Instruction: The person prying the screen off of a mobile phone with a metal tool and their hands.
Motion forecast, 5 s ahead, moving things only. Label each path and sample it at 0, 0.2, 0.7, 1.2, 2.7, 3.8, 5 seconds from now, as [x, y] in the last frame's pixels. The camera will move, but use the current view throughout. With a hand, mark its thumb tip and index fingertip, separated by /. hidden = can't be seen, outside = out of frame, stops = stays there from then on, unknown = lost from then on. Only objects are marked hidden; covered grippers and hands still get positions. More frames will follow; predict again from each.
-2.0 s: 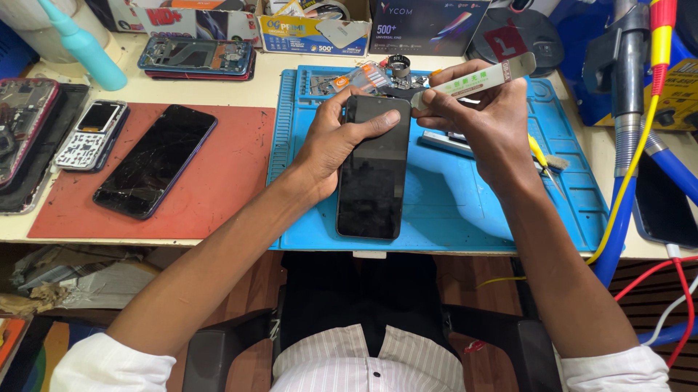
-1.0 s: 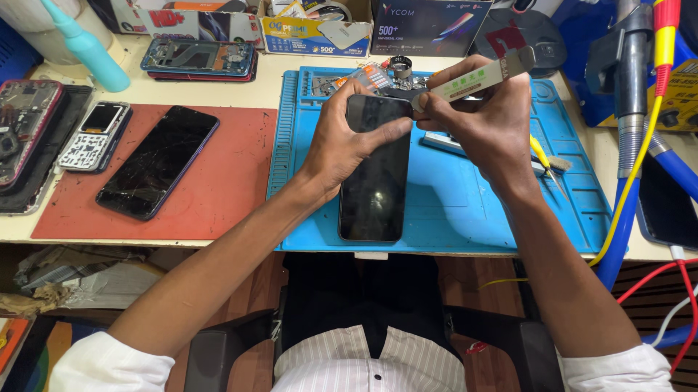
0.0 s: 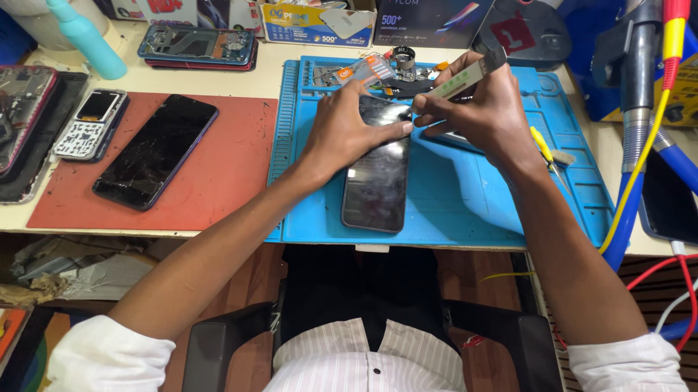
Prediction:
black smartphone: [378, 166] [378, 171] [377, 178] [381, 170] [385, 160] [384, 131] [401, 155]
flat metal pry tool with green lettering: [459, 82] [460, 85] [418, 124] [413, 99] [495, 55] [475, 68] [464, 82]
left hand: [413, 128]/[376, 74] [407, 142]/[364, 118] [403, 149]/[354, 119] [397, 126]/[394, 102] [418, 129]/[413, 97] [374, 78]/[357, 66] [382, 147]/[378, 117]
right hand: [420, 100]/[442, 83] [425, 106]/[442, 93] [415, 155]/[430, 150] [413, 134]/[411, 123] [455, 69]/[462, 53] [436, 89]/[445, 65] [430, 107]/[437, 82]

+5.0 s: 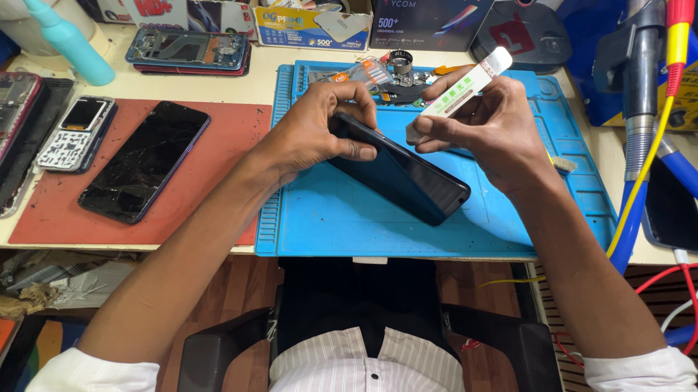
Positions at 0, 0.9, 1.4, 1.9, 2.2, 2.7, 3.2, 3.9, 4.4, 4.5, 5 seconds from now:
flat metal pry tool with green lettering: [459, 94] [460, 95] [465, 93] [468, 92] [465, 93] [464, 96] [463, 100] [473, 118] [523, 83] [510, 97] [503, 96]
left hand: [375, 161]/[370, 131] [379, 161]/[369, 128] [396, 157]/[384, 116] [403, 168]/[382, 108] [403, 170]/[381, 105] [400, 170]/[378, 107] [400, 165]/[376, 109] [398, 164]/[377, 106] [392, 172]/[392, 130] [392, 171]/[392, 131] [399, 187]/[394, 149]
right hand: [424, 120]/[430, 94] [423, 130]/[429, 108] [423, 129]/[428, 113] [423, 126]/[428, 107] [419, 127]/[425, 109] [416, 132]/[423, 112] [414, 137]/[421, 110] [427, 154]/[425, 135] [465, 105]/[461, 91] [452, 120]/[449, 105] [453, 122]/[452, 106]

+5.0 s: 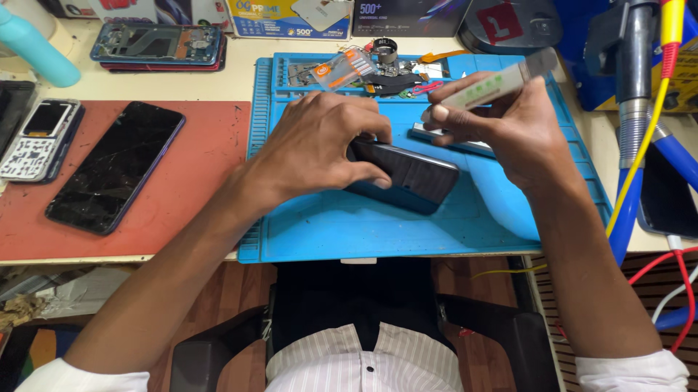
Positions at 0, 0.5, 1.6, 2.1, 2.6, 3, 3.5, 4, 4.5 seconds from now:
black smartphone: [382, 168] [357, 155] [337, 159] [331, 155] [313, 148] [317, 150] stops
flat metal pry tool with green lettering: [490, 86] [504, 89] [452, 104] [452, 94] [468, 95] [463, 99] [462, 101] [464, 127] [450, 157]
left hand: [384, 185]/[376, 146] [399, 175]/[395, 142] [383, 179]/[380, 133] [377, 169]/[378, 128] [360, 156]/[362, 115] [363, 164]/[366, 127] [362, 164]/[365, 128] [371, 173]/[358, 128] [378, 173]/[360, 125]
right hand: [438, 115]/[437, 97] [445, 110]/[445, 103] [395, 121]/[393, 103] [394, 113]/[393, 93] [413, 115]/[420, 98] [410, 131]/[417, 113] [410, 134]/[415, 117] [406, 130]/[420, 125] [394, 134]/[422, 143]

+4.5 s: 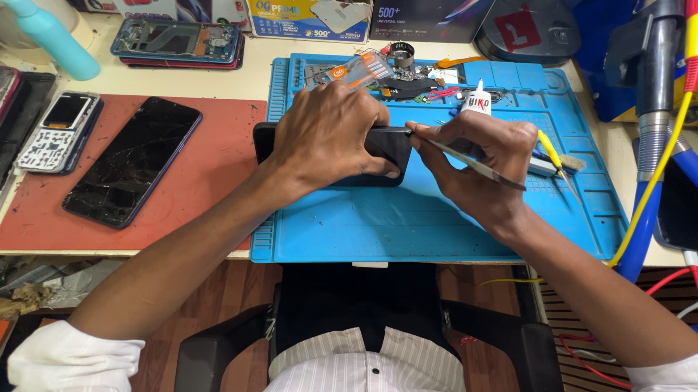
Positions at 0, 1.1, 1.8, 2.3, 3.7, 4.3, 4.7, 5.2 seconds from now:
flat metal pry tool with green lettering: [467, 160] [471, 156] [469, 156] [456, 169] [475, 114] [483, 133] [483, 133] [481, 145]
left hand: [393, 173]/[377, 126] [392, 165]/[374, 125] [397, 164]/[374, 126] [397, 166]/[373, 129] [401, 182]/[377, 132] [402, 181]/[371, 139] stops
right hand: [411, 136]/[439, 145] [411, 145]/[427, 129] [417, 134]/[438, 134] [413, 134]/[429, 148] [432, 128]/[435, 124] [424, 146]/[426, 119] [419, 136]/[437, 126] [422, 139]/[436, 132]

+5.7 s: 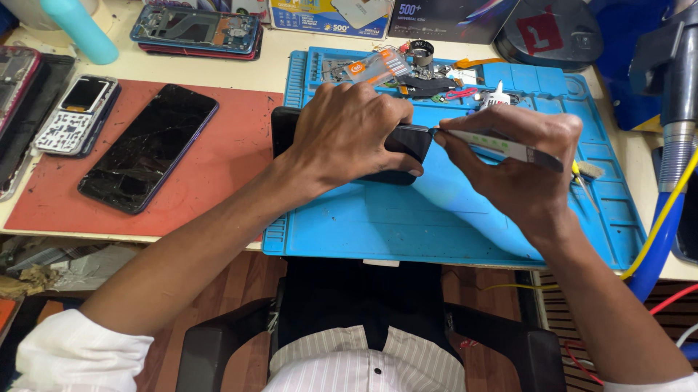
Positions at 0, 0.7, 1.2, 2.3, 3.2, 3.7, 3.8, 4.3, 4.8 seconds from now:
flat metal pry tool with green lettering: [498, 146] [482, 167] [491, 163] [492, 151] [505, 110] [516, 111] [518, 104] [518, 119] [507, 127]
right hand: [439, 136]/[452, 128] [435, 135]/[442, 137] [429, 138]/[442, 137] [433, 136]/[437, 121] [469, 145]/[468, 53] [498, 94]/[455, 91] [495, 81]/[466, 87] [453, 131]/[458, 110] [444, 136]/[451, 116]

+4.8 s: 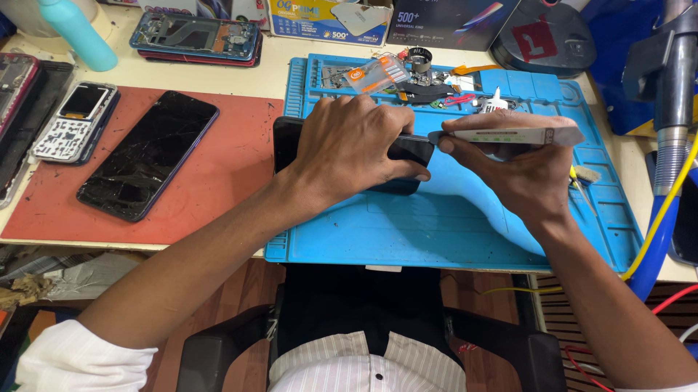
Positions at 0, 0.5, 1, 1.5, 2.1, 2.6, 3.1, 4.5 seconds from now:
black smartphone: [353, 155] [351, 156] [348, 157] [350, 158] [351, 154] [354, 163] [354, 164] [398, 150]
flat metal pry tool with green lettering: [506, 136] [502, 157] [477, 181] [466, 179] [465, 179] [455, 190] [454, 157] [493, 122]
left hand: [427, 183]/[392, 140] [424, 186]/[389, 147] [423, 180]/[392, 150] [425, 182]/[391, 148] [347, 175]/[344, 137] [356, 185]/[352, 145] [357, 181]/[358, 148] [385, 145]/[371, 123]
right hand: [445, 145]/[452, 126] [437, 145]/[447, 140] [427, 148]/[433, 154] [424, 156]/[420, 146] [428, 145]/[421, 144] [429, 157]/[421, 145] [410, 136]/[420, 134] [425, 136]/[433, 113]

